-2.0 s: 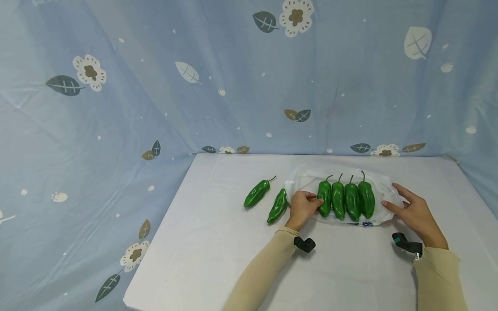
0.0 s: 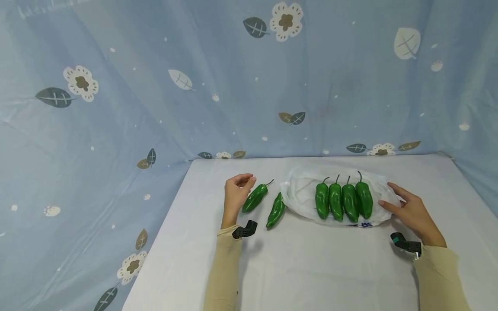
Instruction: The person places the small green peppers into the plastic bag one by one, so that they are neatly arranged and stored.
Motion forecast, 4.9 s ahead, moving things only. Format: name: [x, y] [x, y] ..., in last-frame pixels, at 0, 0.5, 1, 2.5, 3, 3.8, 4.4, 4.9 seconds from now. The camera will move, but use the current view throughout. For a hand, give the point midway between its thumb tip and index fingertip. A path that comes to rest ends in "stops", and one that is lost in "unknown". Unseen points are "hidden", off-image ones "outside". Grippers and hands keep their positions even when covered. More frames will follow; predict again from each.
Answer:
small green pepper: [255, 198] [255, 198] [255, 198] [255, 199] [255, 199] [255, 197] [254, 191] [255, 186]

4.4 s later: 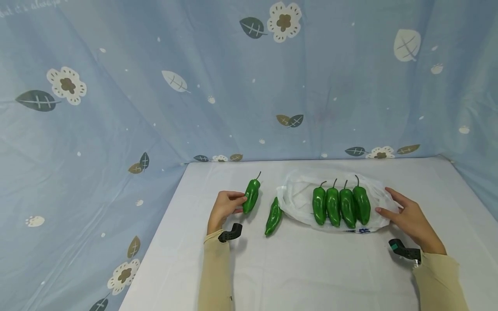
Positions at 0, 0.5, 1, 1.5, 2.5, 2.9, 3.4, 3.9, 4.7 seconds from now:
small green pepper: [251, 196] [252, 192] [258, 186] [271, 183] [295, 192] [300, 195] [303, 200] [307, 203] [306, 205]
left hand: [244, 198] [245, 194] [250, 187] [264, 185] [290, 194] [294, 197] [298, 202] [302, 205] [301, 207]

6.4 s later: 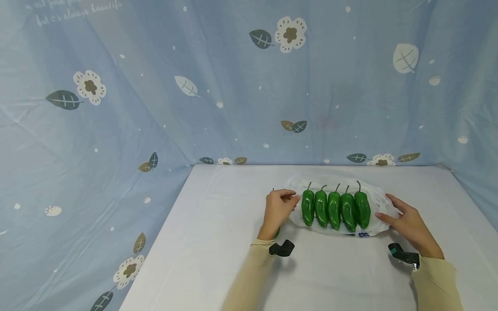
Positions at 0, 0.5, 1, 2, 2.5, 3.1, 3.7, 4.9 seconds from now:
small green pepper: [273, 218] [273, 218] [273, 218] [273, 218] [277, 218] [279, 217] [277, 216] [271, 200]
left hand: [298, 196] [272, 188] [265, 196] [266, 210] [269, 214] [275, 216] [273, 215] [266, 198]

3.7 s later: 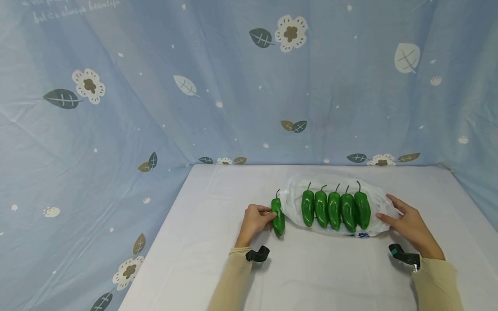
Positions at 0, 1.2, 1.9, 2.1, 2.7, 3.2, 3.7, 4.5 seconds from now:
small green pepper: [278, 217] [271, 201] [285, 197] [289, 197] [295, 202] stops
left hand: [273, 215] [266, 198] [279, 194] [283, 194] [290, 199] stops

